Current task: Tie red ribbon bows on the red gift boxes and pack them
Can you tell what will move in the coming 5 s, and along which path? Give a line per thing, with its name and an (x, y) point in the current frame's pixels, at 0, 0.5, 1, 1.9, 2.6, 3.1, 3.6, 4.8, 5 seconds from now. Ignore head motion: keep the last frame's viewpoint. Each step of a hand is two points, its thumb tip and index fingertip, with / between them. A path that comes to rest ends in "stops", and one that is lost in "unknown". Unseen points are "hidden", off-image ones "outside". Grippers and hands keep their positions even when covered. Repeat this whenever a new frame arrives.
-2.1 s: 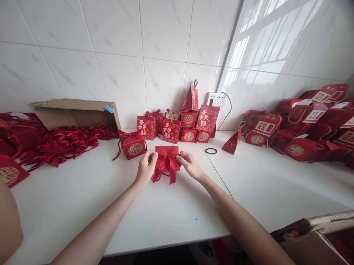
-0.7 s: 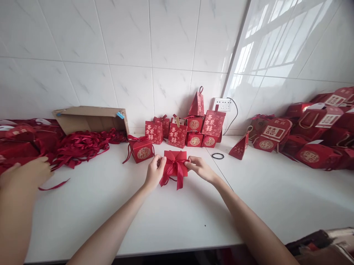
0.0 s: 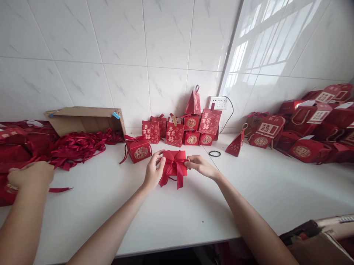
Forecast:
right hand: (184, 163)/(190, 169) (185, 165)/(192, 170) (185, 165)/(192, 170) (180, 166)/(185, 163) (187, 181)/(190, 189) (191, 183)/(193, 185) (184, 158)/(189, 164) (185, 164)/(189, 166) (185, 165)/(190, 167)

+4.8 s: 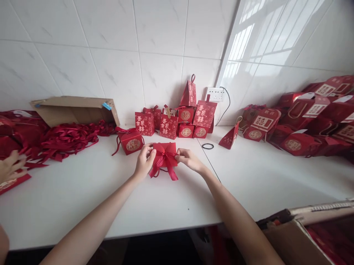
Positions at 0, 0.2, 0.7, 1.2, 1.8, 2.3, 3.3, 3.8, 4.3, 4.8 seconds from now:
right hand: (174, 159)/(178, 161) (174, 160)/(179, 162) (170, 161)/(176, 162) (171, 161)/(175, 163) (170, 160)/(175, 162) (168, 160)/(173, 162) (168, 159)/(173, 162) (170, 157)/(175, 160) (166, 162)/(168, 166) (168, 166)/(173, 172)

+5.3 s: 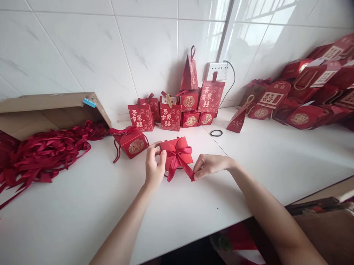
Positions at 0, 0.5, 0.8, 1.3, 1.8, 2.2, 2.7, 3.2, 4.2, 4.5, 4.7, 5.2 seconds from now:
red gift box with ribbon bow: (176, 154) (177, 153) (177, 154) (178, 156) (178, 156) (180, 158) (182, 158) (185, 165) (186, 166) (186, 166) (185, 164) (202, 160)
left hand: (163, 151)/(162, 156) (164, 151)/(162, 154) (165, 151)/(163, 154) (164, 152)/(163, 155) (164, 152)/(163, 155) (166, 152)/(165, 155) (193, 178)/(191, 184) (200, 197)/(193, 205) (196, 200)/(188, 211) (196, 200)/(188, 211) (177, 179)/(174, 188) (147, 148)/(150, 154)
right hand: (195, 180)/(194, 182) (196, 185)/(198, 184) (192, 149)/(194, 155) (190, 154)/(194, 155) (191, 154)/(196, 155) (187, 174)/(184, 138) (184, 175)/(200, 137) (187, 179)/(209, 150) (190, 180)/(210, 155) (189, 180)/(210, 154) (187, 177)/(204, 150) (228, 159)/(209, 149)

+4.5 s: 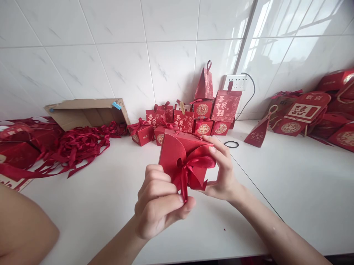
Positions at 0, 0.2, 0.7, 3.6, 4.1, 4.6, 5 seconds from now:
red gift box with ribbon bow: (185, 160) (185, 159) (207, 162) hidden hidden hidden hidden
left hand: (190, 195)/(180, 207) (173, 171)/(169, 179) (154, 146)/(157, 153) unknown
right hand: (189, 180)/(210, 148) (189, 178)/(205, 145) (236, 162)/(215, 152) unknown

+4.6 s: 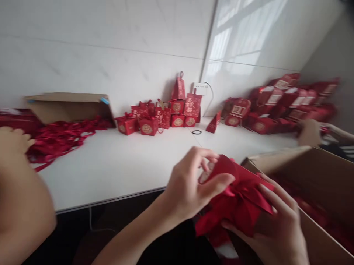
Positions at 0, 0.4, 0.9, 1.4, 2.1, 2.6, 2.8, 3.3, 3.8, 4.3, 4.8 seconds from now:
red gift box with ribbon bow: (235, 195) (243, 192) (305, 220) (322, 236) outside outside hidden hidden hidden hidden hidden
left hand: (234, 180)/(220, 163) (228, 191)/(217, 186) outside unknown

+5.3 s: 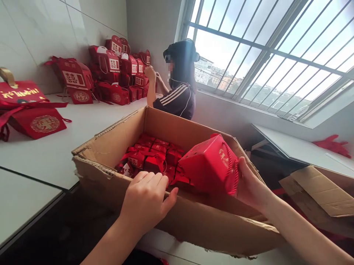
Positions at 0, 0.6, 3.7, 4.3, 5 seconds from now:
red gift box with ribbon bow: (210, 166) (185, 153) hidden hidden hidden
right hand: (235, 158)/(214, 160) (196, 146)/(185, 155) unknown

